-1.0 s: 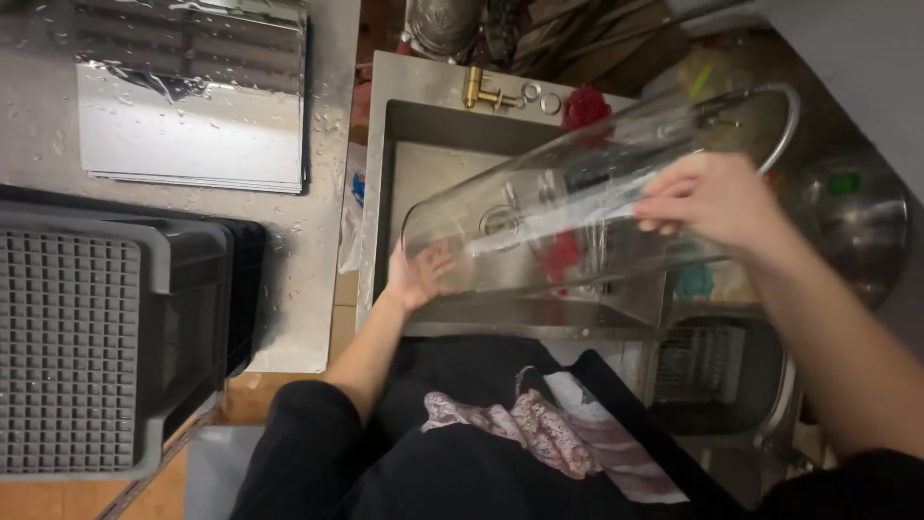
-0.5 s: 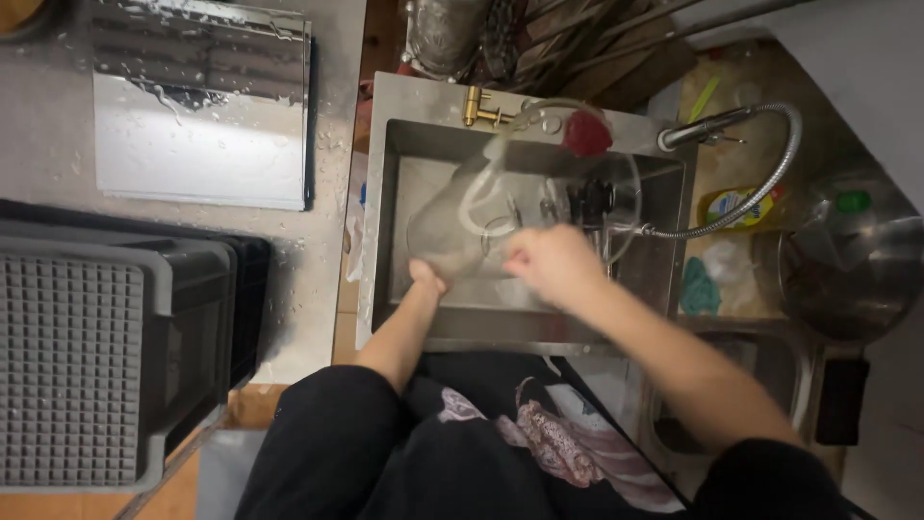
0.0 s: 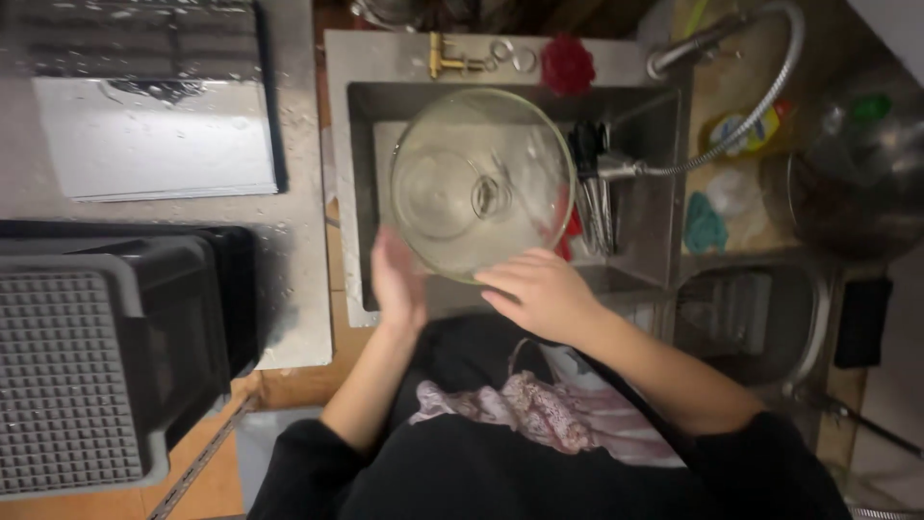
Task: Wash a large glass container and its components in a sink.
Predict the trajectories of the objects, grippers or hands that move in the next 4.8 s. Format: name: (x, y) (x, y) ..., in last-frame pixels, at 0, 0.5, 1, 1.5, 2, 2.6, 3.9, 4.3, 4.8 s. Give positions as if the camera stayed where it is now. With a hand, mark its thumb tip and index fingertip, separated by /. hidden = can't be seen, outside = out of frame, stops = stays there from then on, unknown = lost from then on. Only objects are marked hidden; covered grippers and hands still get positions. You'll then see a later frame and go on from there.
large clear glass container: (474, 188) (524, 177) stops
left hand: (385, 236)/(401, 220) (484, 245)/(471, 206) (660, 346)/(670, 298) (569, 275)/(557, 246) (605, 247)/(592, 231) (558, 265)/(544, 255) (501, 270)/(488, 257) (497, 281)/(483, 266) (501, 286)/(484, 270)
right hand: (491, 297)/(486, 279) (624, 218)/(609, 209) (591, 104)/(593, 92) (675, 174)/(632, 167) (643, 174)/(614, 180) (615, 205)/(599, 208) (589, 235)/(584, 230) (582, 184)/(588, 176) (577, 175)/(583, 177)

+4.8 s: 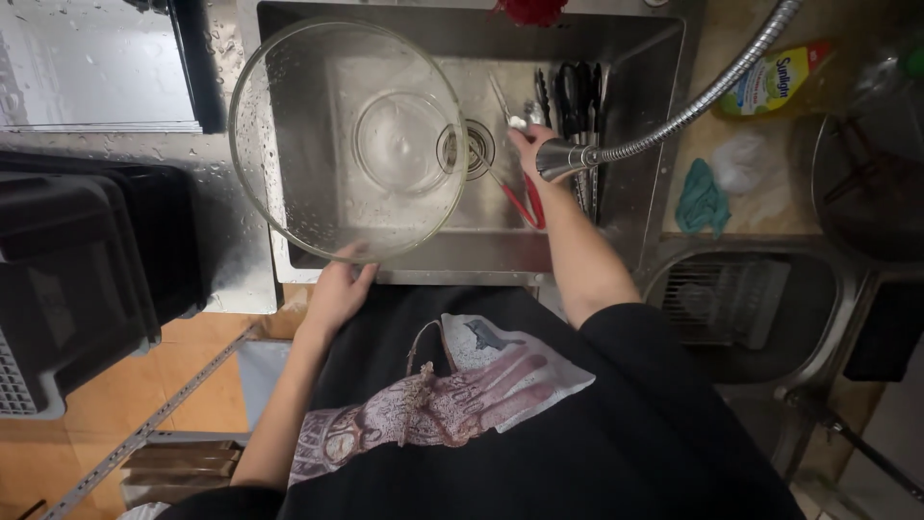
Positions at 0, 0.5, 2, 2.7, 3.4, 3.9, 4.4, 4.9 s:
small metal fitting with white tip: (521, 123) (521, 129) outside outside outside outside hidden hidden
left hand: (374, 266)/(363, 244) (367, 259)/(357, 237) (292, 235)/(285, 216) (284, 231)/(279, 212) (285, 232)/(280, 214) (277, 233)/(271, 214) (249, 226)/(245, 206) (297, 200)/(272, 166)
right hand: (508, 132)/(520, 134) (528, 133)/(534, 131) outside outside outside outside (360, 187)/(356, 164) (346, 172)/(348, 159)

